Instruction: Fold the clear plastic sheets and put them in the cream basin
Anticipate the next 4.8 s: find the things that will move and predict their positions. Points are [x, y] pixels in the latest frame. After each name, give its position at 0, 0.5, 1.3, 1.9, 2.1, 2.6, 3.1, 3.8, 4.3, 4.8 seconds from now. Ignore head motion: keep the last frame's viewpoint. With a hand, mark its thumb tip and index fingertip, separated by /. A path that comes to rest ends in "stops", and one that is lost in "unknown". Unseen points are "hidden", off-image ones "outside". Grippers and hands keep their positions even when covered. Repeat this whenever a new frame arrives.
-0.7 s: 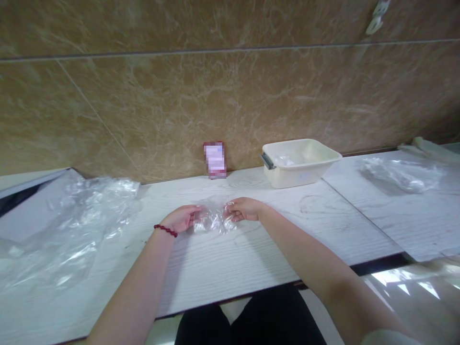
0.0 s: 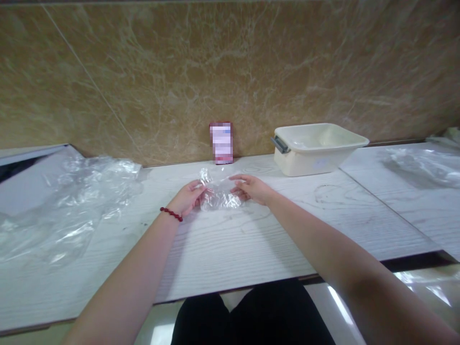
left hand: [209, 187]/[209, 184] [207, 189]/[207, 183] [209, 185]/[209, 179] [205, 182]/[205, 178] [204, 183]/[204, 178] [202, 182]/[201, 176] [204, 183]/[201, 179] [203, 188]/[204, 184] [208, 186]/[205, 179] [205, 184]/[202, 174]
right hand: [235, 184]/[229, 180] [236, 182]/[234, 182] [210, 207]/[213, 198] [234, 182]/[234, 180] [241, 175]/[242, 174] [225, 189]/[231, 185] [231, 186]/[235, 169] [233, 186]/[231, 187] [233, 180]/[241, 175] [229, 184]/[231, 186]

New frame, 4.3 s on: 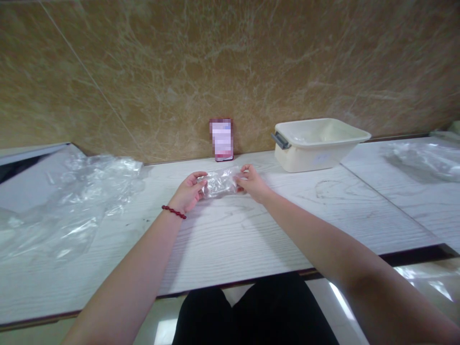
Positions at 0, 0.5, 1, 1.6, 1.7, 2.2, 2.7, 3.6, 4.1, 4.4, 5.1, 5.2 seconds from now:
clear plastic sheet: [221, 183] [218, 181] [219, 182] [219, 183] [219, 183] [221, 184] [220, 188] [221, 186] [223, 187] [227, 188] [222, 172] [223, 172]
left hand: [208, 182]/[206, 175] [206, 180]/[202, 170] [206, 181]/[207, 176] [210, 188]/[210, 174] [210, 187]/[210, 175] [211, 192]/[213, 179] [210, 198]/[213, 177] [214, 191]/[216, 179] [214, 196]/[217, 177] [219, 199]/[221, 179] [217, 188]/[213, 166] [218, 189]/[214, 167]
right hand: [233, 176]/[241, 171] [230, 180]/[231, 183] [230, 182]/[233, 184] [230, 180]/[236, 181] [230, 180]/[237, 180] [230, 179]/[236, 180] [235, 183]/[238, 175] [234, 178]/[237, 173] [236, 172]/[235, 173] [237, 170]/[237, 177] [234, 177]/[239, 171] [234, 176]/[240, 170]

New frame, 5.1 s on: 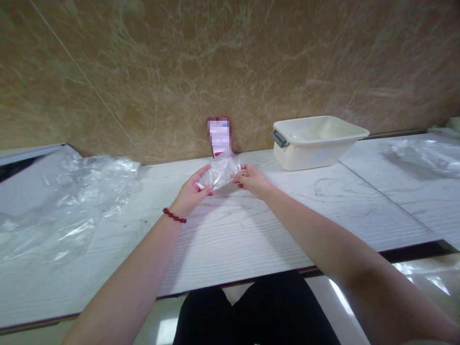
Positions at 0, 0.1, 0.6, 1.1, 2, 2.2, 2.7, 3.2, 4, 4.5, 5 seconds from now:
clear plastic sheet: [220, 172] [221, 172] [222, 175] [223, 180] [224, 187] [224, 188] [225, 183] [228, 195] [227, 181] [298, 103] [308, 132]
left hand: [215, 188]/[210, 165] [216, 189]/[212, 166] [216, 190]/[213, 169] [217, 194]/[216, 172] [215, 201]/[219, 177] [215, 201]/[219, 178] [216, 197]/[211, 169] [221, 211]/[229, 200] [223, 204]/[228, 194] [217, 199]/[229, 187] [217, 197]/[228, 187]
right hand: [232, 176]/[237, 170] [232, 176]/[239, 169] [235, 172]/[242, 166] [236, 174]/[240, 167] [234, 173]/[232, 178] [233, 175]/[235, 179] [239, 166]/[240, 170] [234, 170]/[233, 177] [235, 174]/[238, 174] [305, 103]/[306, 100] [323, 125]/[322, 123]

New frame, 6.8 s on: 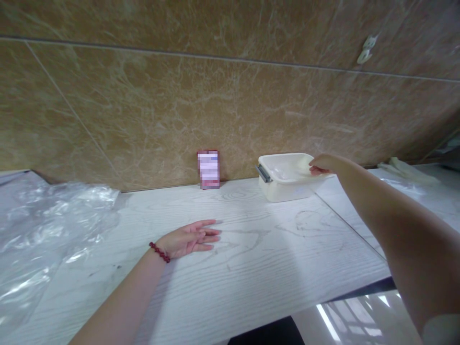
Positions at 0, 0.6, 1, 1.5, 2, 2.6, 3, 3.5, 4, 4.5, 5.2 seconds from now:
clear plastic sheet: hidden hidden hidden hidden hidden [65, 221] [70, 220] [78, 223] [84, 212] [163, 217] [195, 232]
left hand: [204, 234]/[215, 222] [204, 234]/[215, 222] [203, 236]/[215, 223] [204, 237]/[213, 227] [196, 226]/[202, 218] [116, 220]/[115, 208] [94, 238]/[97, 231] [91, 215]/[95, 218] [51, 216]/[71, 203] [139, 206]/[154, 197] [150, 206]/[183, 208]
right hand: [310, 166]/[309, 167] [333, 158]/[329, 160] [273, 177]/[274, 176] [205, 220]/[201, 218] [207, 216]/[207, 215] [206, 218]/[207, 216] [207, 218]/[207, 216] [206, 218]/[207, 217] [206, 218]/[206, 218] [209, 211]/[199, 212] [212, 210]/[216, 210]

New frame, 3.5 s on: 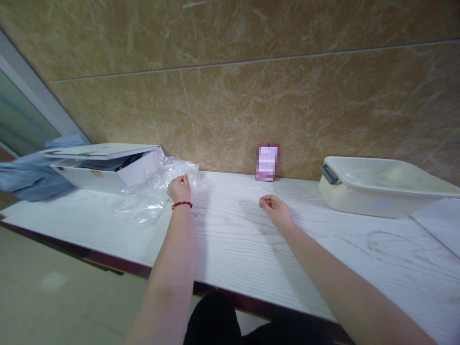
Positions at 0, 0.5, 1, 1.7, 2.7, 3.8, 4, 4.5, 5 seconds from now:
clear plastic sheet: [181, 179] [188, 172] [233, 187] [255, 205] [258, 219] [270, 198] [273, 218] [272, 234] [269, 218]
left hand: [187, 177]/[187, 180] [175, 170]/[183, 165] [217, 176]/[227, 172] [224, 177]/[244, 187] [248, 206]/[249, 207] [250, 202]/[255, 200] [247, 226]/[253, 224] [242, 228]/[253, 226] [266, 222]/[267, 209]
right hand: [261, 201]/[260, 202] [261, 201]/[260, 202] [267, 194]/[256, 194] [270, 193]/[272, 196] [278, 195]/[273, 195] [291, 221]/[283, 217] [289, 246]/[281, 241] [295, 239]/[286, 231] [271, 219]/[271, 207]

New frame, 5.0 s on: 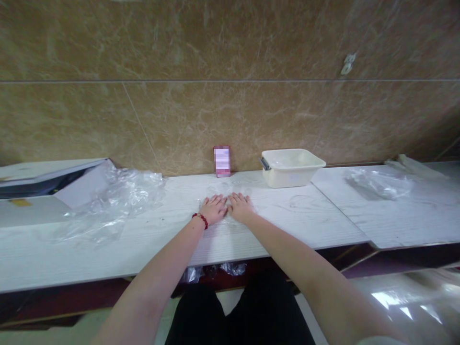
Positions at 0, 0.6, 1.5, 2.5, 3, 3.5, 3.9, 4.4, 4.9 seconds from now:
left hand: [226, 209]/[226, 199] [231, 200]/[234, 193] [223, 218]/[221, 205] [200, 200]/[195, 201] [201, 199]/[200, 201] [210, 196]/[204, 191] [211, 195]/[209, 193] [206, 200]/[206, 198] [210, 210]/[211, 203]
right hand: [229, 205]/[229, 196] [226, 206]/[231, 195] [226, 206]/[234, 194] [218, 200]/[225, 192] [211, 208]/[214, 199] [217, 205]/[214, 197] [218, 205]/[211, 194] [224, 204]/[219, 207] [227, 205]/[222, 208]

